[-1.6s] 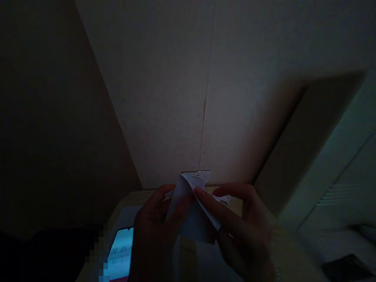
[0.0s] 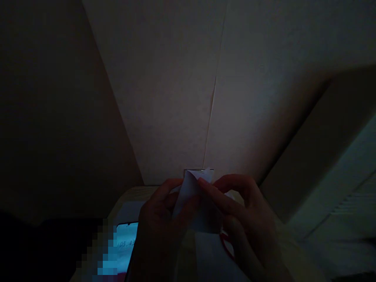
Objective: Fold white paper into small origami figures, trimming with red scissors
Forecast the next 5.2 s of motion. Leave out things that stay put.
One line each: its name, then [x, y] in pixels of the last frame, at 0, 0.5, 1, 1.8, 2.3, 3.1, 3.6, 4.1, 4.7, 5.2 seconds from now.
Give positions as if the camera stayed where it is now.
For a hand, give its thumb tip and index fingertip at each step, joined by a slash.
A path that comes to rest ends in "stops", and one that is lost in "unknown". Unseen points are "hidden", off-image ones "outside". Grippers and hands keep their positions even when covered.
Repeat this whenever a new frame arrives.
folded white origami paper: [198, 204] [198, 207] [198, 205] [200, 207] [205, 209] [207, 197] [206, 199] [205, 198] [206, 202] [208, 203]
left hand: [200, 190]/[193, 184] [207, 193]/[194, 186] [211, 199]/[194, 185] [211, 202]/[195, 186] [223, 213]/[206, 184] [221, 203]/[201, 176] [218, 207]/[199, 176] [209, 203]/[194, 179] [205, 195]/[192, 187] [208, 201]/[199, 197]
right hand: [224, 220]/[200, 184] [214, 215]/[199, 184] [215, 224]/[203, 181] [222, 211]/[221, 167] [214, 210]/[217, 204] [217, 200]/[232, 199] [217, 203]/[222, 205] [216, 203]/[219, 204] [216, 212]/[223, 210] [219, 215]/[230, 215]

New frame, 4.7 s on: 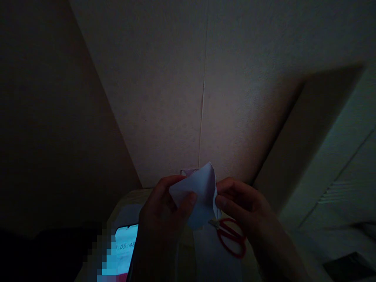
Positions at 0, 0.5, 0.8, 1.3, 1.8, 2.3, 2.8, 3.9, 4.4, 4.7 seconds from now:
folded white origami paper: [197, 194] [199, 195] [201, 193] [201, 198] [209, 204] [211, 206] [213, 199] [217, 206] [219, 209] [220, 209]
left hand: [197, 188]/[185, 182] [200, 193]/[192, 190] [208, 201]/[197, 190] [195, 190]/[190, 193] [198, 191]/[197, 192] [204, 196]/[198, 197] [213, 200]/[208, 199] [221, 212]/[211, 198] [222, 216]/[215, 198] [222, 218]/[217, 197]
right hand: [206, 202]/[213, 200] [208, 204]/[219, 204] [208, 201]/[220, 201] [215, 193]/[216, 174] [226, 184]/[221, 172] [229, 212]/[219, 176] [216, 200]/[223, 177] [233, 188]/[237, 196] [234, 190]/[244, 199] [234, 189]/[247, 202]

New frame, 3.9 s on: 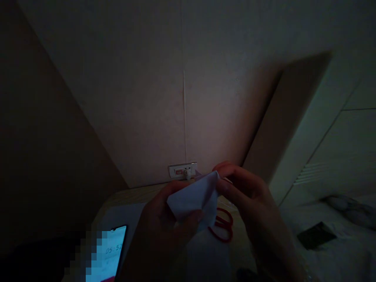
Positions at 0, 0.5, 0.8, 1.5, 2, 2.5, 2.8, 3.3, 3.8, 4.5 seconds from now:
folded white origami paper: [197, 201] [198, 203] [199, 203] [201, 204] [205, 209] [210, 209] [210, 211] [209, 211] [206, 209] [195, 196]
left hand: [201, 205]/[193, 193] [202, 209]/[195, 192] [202, 211]/[197, 191] [211, 207]/[200, 193] [212, 213]/[206, 195] [216, 215]/[211, 198] [217, 214]/[209, 198] [212, 215]/[203, 198] [213, 213]/[201, 197] [202, 200]/[190, 190]
right hand: [212, 180]/[215, 188] [212, 183]/[222, 191] [212, 182]/[224, 193] [212, 183]/[230, 196] [222, 180]/[232, 195] [227, 186]/[230, 186] [225, 183]/[235, 190] [226, 180]/[230, 185] [222, 189]/[230, 187] [205, 195]/[206, 193]

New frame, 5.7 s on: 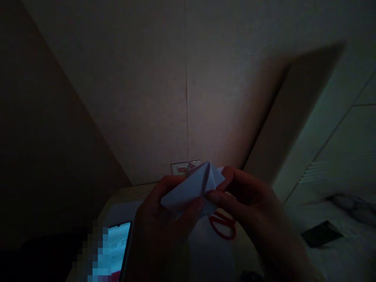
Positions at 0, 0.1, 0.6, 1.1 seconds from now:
folded white origami paper: [194, 191] [195, 192] [197, 195] [202, 199]
left hand: [201, 192]/[192, 187] [202, 193]/[192, 187] [204, 197]/[195, 190] [206, 200]/[194, 180]
right hand: [201, 191]/[219, 199] [202, 191]/[218, 199] [213, 182]/[224, 174] [209, 188]/[215, 183]

